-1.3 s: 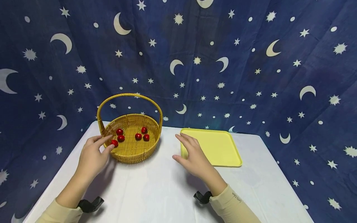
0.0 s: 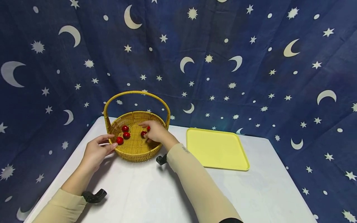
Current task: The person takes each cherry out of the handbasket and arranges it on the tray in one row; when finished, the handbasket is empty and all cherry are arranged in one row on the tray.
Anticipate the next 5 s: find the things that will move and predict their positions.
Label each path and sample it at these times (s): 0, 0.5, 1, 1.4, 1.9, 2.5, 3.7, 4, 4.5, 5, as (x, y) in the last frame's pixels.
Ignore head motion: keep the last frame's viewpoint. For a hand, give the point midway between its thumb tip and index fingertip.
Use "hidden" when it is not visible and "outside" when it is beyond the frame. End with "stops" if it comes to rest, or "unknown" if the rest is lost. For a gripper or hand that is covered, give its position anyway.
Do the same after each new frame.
red cherry: (143, 134) (141, 139) (136, 143) (135, 142) (139, 136) (175, 140) (190, 138) (191, 141) stops
right hand: (142, 132) (140, 137) (136, 145) (134, 144) (139, 138) (175, 142) (192, 138) (193, 136) (191, 140) (192, 141)

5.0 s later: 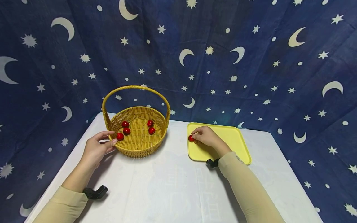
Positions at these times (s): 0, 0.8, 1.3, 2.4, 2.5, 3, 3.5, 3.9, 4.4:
red cherry: (191, 139) (192, 134) stops
right hand: (193, 137) (193, 135) (194, 131) (194, 130) (194, 130) (189, 125) (152, 130) (144, 123) (145, 134)

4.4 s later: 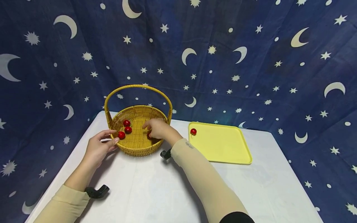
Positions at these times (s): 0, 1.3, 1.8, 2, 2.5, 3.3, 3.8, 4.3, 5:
red cherry: (150, 134) (194, 131) (203, 133) stops
red cherry: (152, 123) (152, 123) (152, 123) (152, 123) (152, 123) (152, 123) (152, 123) (152, 123) (145, 128)
right hand: (146, 133) (194, 132) (203, 133) (202, 133) (202, 132) (196, 129) (156, 132) (144, 121) (145, 128)

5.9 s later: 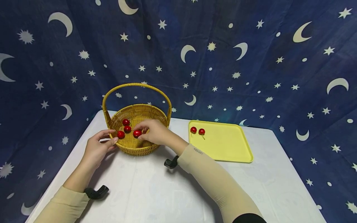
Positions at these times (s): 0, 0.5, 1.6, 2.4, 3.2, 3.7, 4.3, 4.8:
red cherry: (137, 134) (181, 132) (210, 133) stops
right hand: (136, 135) (181, 133) (210, 133) (211, 132) (164, 135) (134, 129) (128, 131) (129, 133)

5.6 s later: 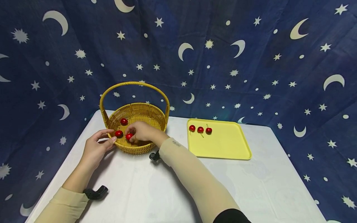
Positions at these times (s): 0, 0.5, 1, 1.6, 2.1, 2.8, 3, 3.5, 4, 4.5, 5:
red cherry: (129, 136) (139, 132) (178, 134) (216, 131) stops
right hand: (127, 140) (137, 134) (177, 136) (216, 132) (217, 133) (219, 129) (214, 127) (180, 132) (140, 133) (122, 134) (120, 138)

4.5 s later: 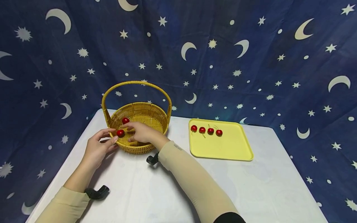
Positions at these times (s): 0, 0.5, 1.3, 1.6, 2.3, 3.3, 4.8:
red cherry: (120, 133) (120, 135) (119, 134) (124, 141) (129, 138) (198, 141) (228, 134)
right hand: (124, 134) (122, 137) (121, 138) (122, 139) (128, 141) (197, 144) (230, 132)

